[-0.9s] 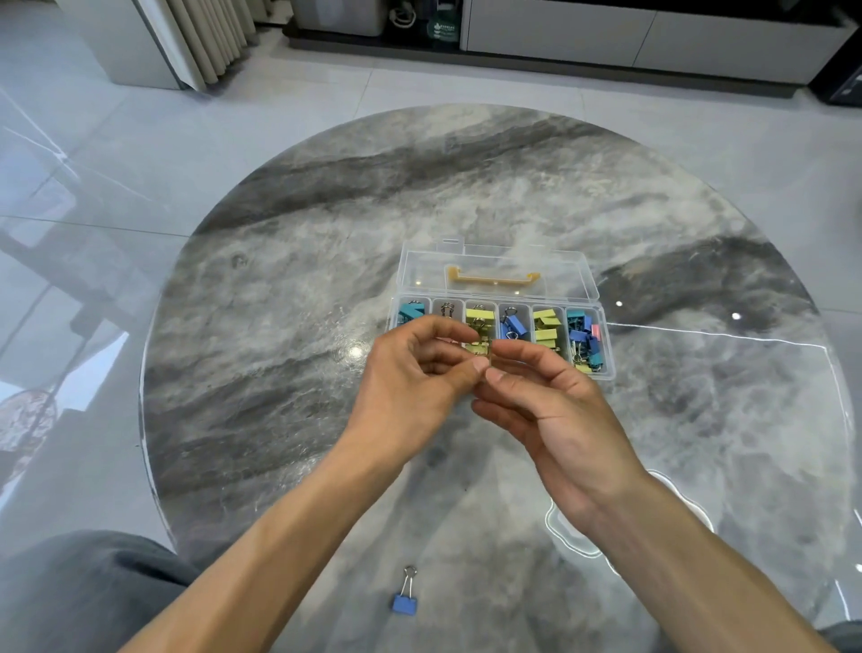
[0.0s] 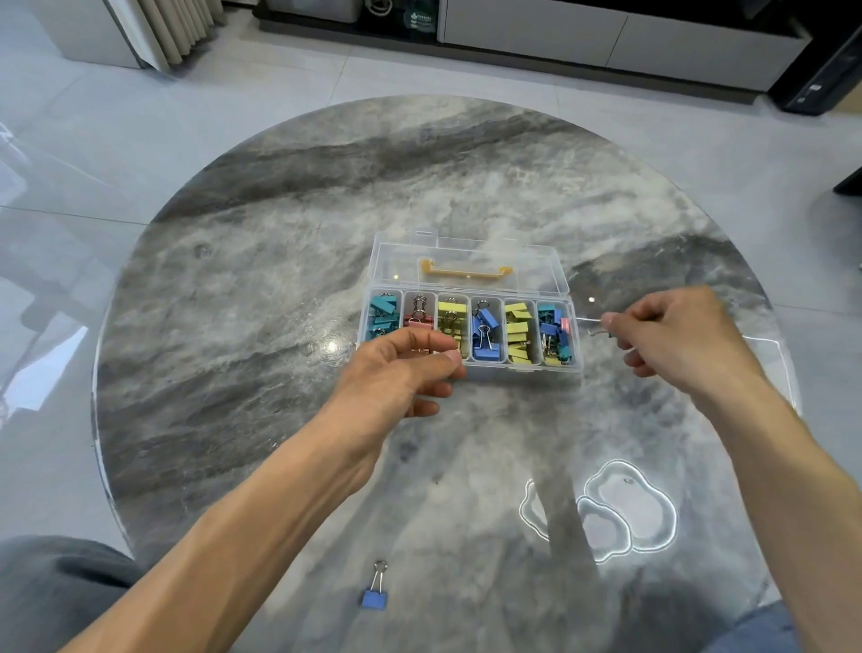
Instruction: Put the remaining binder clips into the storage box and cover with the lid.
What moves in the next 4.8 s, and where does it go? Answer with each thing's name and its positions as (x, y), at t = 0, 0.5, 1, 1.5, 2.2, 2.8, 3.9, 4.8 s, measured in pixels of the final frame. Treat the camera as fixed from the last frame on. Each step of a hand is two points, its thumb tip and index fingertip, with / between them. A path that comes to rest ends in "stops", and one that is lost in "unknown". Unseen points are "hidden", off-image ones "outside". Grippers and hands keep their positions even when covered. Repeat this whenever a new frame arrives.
blue binder clip: (374, 594) (374, 594) (374, 594) (374, 594) (374, 594) (374, 594) (374, 594) (405, 485)
small dark binder clip: (610, 331) (575, 331) hidden hidden (573, 339) (570, 329) (557, 325) hidden
left hand: (457, 357)/(458, 348) (456, 360)/(463, 352) (459, 361)/(465, 354) (457, 359)/(463, 353) (456, 358)/(463, 353) (459, 358)/(464, 354) (458, 357)/(464, 353) (432, 377)/(447, 376)
right hand: (593, 312)/(605, 337) (562, 318)/(585, 346) (558, 317)/(586, 349) (557, 316)/(571, 335) (571, 346)/(566, 335) (568, 334)/(571, 322) (555, 313)/(573, 335) (398, 529)/(403, 509)

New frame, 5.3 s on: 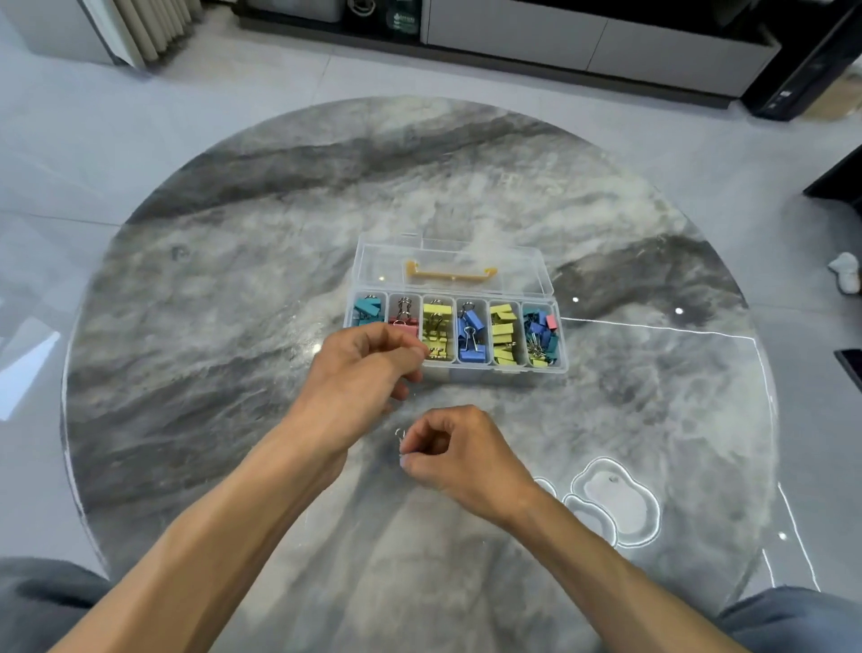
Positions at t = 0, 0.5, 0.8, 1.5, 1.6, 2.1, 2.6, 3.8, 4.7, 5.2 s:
blue binder clip: (405, 438) (571, 275) (567, 311) (563, 350) (558, 356) stops
clear box lid with yellow handle: (453, 268) (453, 268) (453, 268) (453, 268) (453, 268) (453, 268) (453, 268) (453, 268) (455, 264) (466, 243)
left hand: (417, 352)/(426, 354) (427, 359)/(438, 353) (433, 361)/(444, 358) (434, 366)/(445, 361) (434, 366)/(445, 361) (425, 366)/(435, 362) (375, 367)/(361, 325) (373, 340)/(385, 319) (348, 258)/(372, 277) (328, 235)/(369, 258)
right hand: (409, 463)/(403, 464) (569, 286)/(563, 266) (563, 323)/(563, 308) (565, 356)/(548, 357) (567, 357)/(546, 359) (551, 362)/(570, 343) (549, 324)/(549, 314) (539, 320)/(545, 311) (564, 276)/(532, 285) (595, 267)/(554, 265)

